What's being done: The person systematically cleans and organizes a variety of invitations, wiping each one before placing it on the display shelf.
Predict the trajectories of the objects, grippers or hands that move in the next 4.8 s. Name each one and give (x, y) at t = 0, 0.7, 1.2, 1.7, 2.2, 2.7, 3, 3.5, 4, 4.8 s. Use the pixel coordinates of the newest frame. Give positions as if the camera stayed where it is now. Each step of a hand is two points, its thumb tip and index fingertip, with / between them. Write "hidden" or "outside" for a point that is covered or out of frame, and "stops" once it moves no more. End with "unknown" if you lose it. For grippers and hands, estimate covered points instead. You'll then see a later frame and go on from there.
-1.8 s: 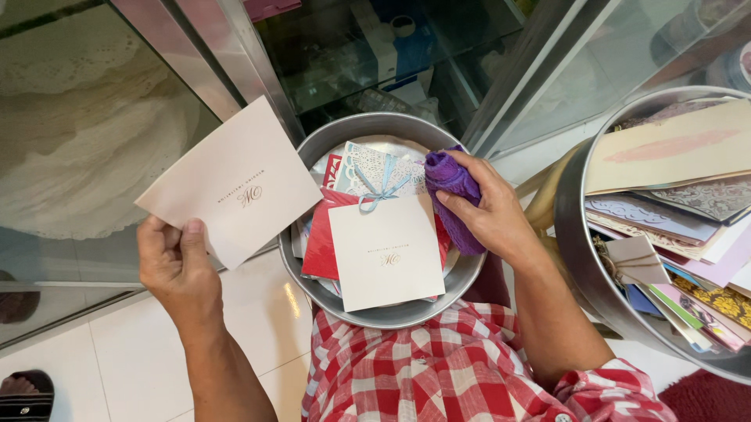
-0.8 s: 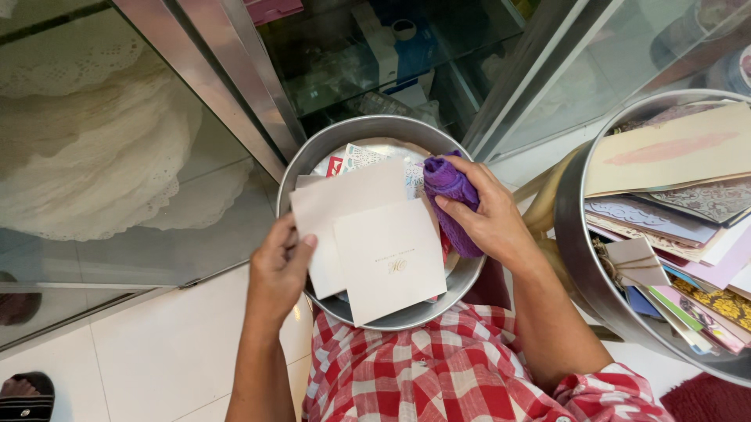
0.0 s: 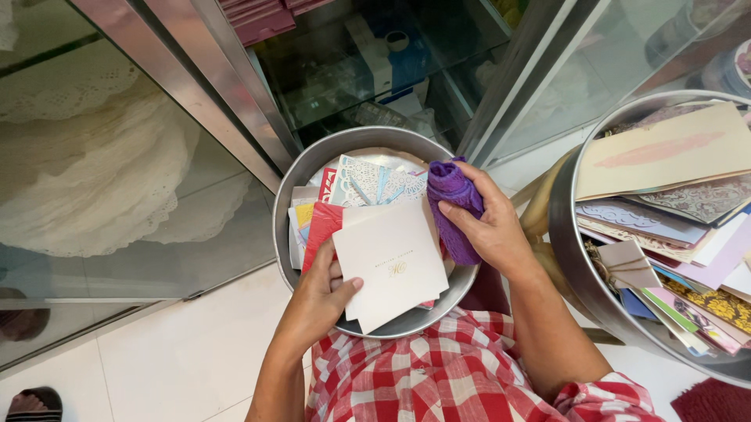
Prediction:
white monogrammed invitation card: (381, 256) (376, 231) (374, 221) (390, 205) (404, 191) (401, 181) (399, 174) (401, 150) hidden hidden
white monogrammed invitation card: (391, 265) (387, 236) (386, 228) (375, 225) (375, 225) (376, 226) (367, 226) (367, 206) (370, 179) (379, 170)
rolled purple cloth: (454, 206) (407, 198) (411, 194) (416, 187) (351, 195) (389, 171) (354, 199) (372, 164) (349, 184) (324, 194)
left hand: (358, 280)/(350, 236) (351, 227)/(349, 197) (363, 207)/(362, 191) (343, 208)/(337, 191) (338, 213)/(330, 187) (349, 217)/(332, 179) (348, 221)/(340, 198) (359, 223)/(349, 200) (336, 216)/(327, 195) (336, 213)/(327, 196)
right hand: (442, 204)/(447, 166) (397, 201)/(401, 160) (400, 195)/(406, 156) (401, 185)/(414, 144) (360, 220)/(343, 178) (383, 191)/(383, 145) (358, 218)/(345, 175) (373, 182)/(365, 135) (356, 207)/(338, 162) (336, 211)/(312, 170)

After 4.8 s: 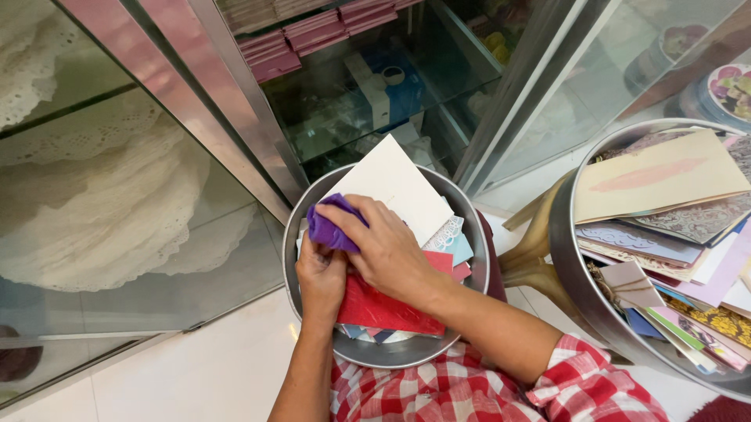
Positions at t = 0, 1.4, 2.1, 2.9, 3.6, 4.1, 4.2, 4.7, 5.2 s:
white monogrammed invitation card: (385, 199) (355, 192) (359, 159) (387, 130) (375, 107) outside outside outside outside
rolled purple cloth: (334, 224) (387, 225) (453, 241) (438, 218) (424, 185) (369, 72) (354, 55) (298, 28) (301, 17)
left hand: (342, 240)/(334, 225) (325, 231)/(310, 220) (312, 192)/(287, 168) (336, 147)/(311, 119) (336, 132)/(298, 107) (323, 51)/(288, 40) (319, 47)/(286, 32) (324, 56)/(271, 31) (329, 62)/(281, 34)
right hand: (345, 240)/(323, 201) (399, 249)/(375, 208) (448, 206)/(431, 186) (413, 186)/(443, 134) (407, 128)/(410, 126) outside/(365, 12) outside outside outside

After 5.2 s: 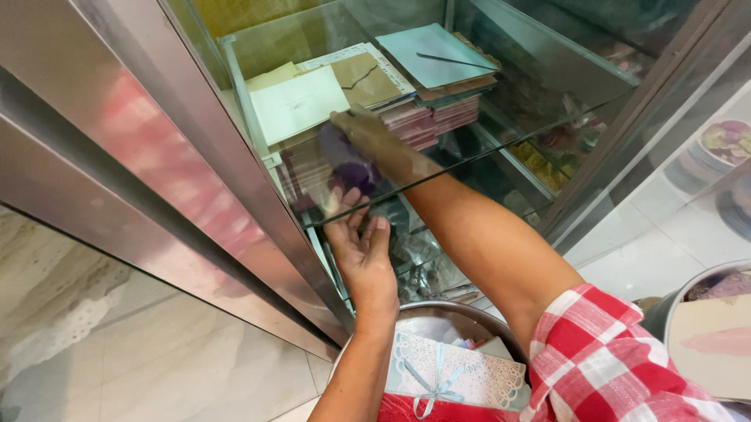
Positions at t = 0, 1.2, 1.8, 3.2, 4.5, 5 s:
rolled purple cloth: (349, 161) (451, 234) (499, 360) (565, 389) (432, 355) (394, 390)
red plastic-wrapped invitation: (440, 411) (440, 411) outside (414, 359) (420, 338) (424, 332)
left hand: (381, 218)/(334, 195) (395, 313)/(370, 272) (359, 408)/(359, 382) outside/(356, 405) (375, 406)/(364, 394) (373, 403)/(361, 390)
right hand: (322, 114)/(336, 113) (446, 226)/(453, 198) (485, 354)/(496, 301) (551, 377)/(560, 340) (445, 369)/(431, 333) (416, 408)/(392, 370)

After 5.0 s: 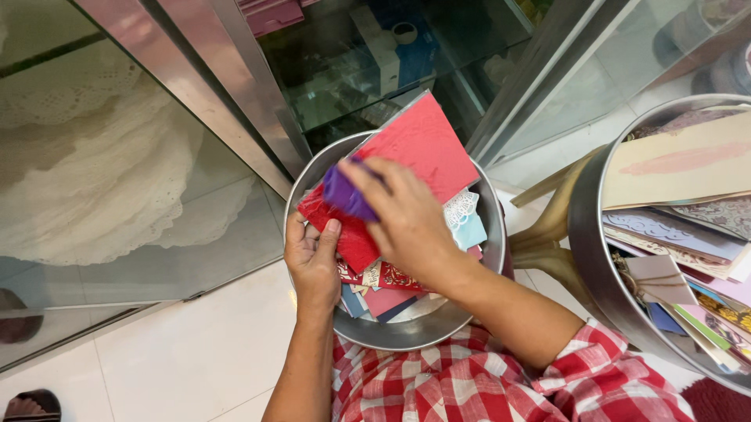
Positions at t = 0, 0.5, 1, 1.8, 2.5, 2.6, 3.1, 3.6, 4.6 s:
rolled purple cloth: (349, 191) (431, 118) (374, 211) (404, 157) (383, 163) (408, 150) (453, 149) (494, 147) (493, 160)
red plastic-wrapped invitation: (390, 183) (376, 183) (375, 172) (374, 180) (381, 185) (376, 178) (434, 195) (410, 187) (393, 118)
left hand: (332, 217)/(320, 206) (327, 220)/(314, 207) (319, 218)/(306, 206) (328, 218)/(314, 205) (332, 220)/(317, 205) (328, 219)/(311, 203) (383, 246)/(381, 230) (352, 228)/(341, 204) (348, 189)/(340, 174)
right hand: (371, 213)/(346, 166) (426, 144)/(432, 88) (392, 231)/(369, 187) (413, 180)/(403, 130) (398, 190)/(381, 138) (411, 181)/(405, 125) (438, 190)/(438, 164) (481, 153)/(484, 121) (491, 147)/(503, 111)

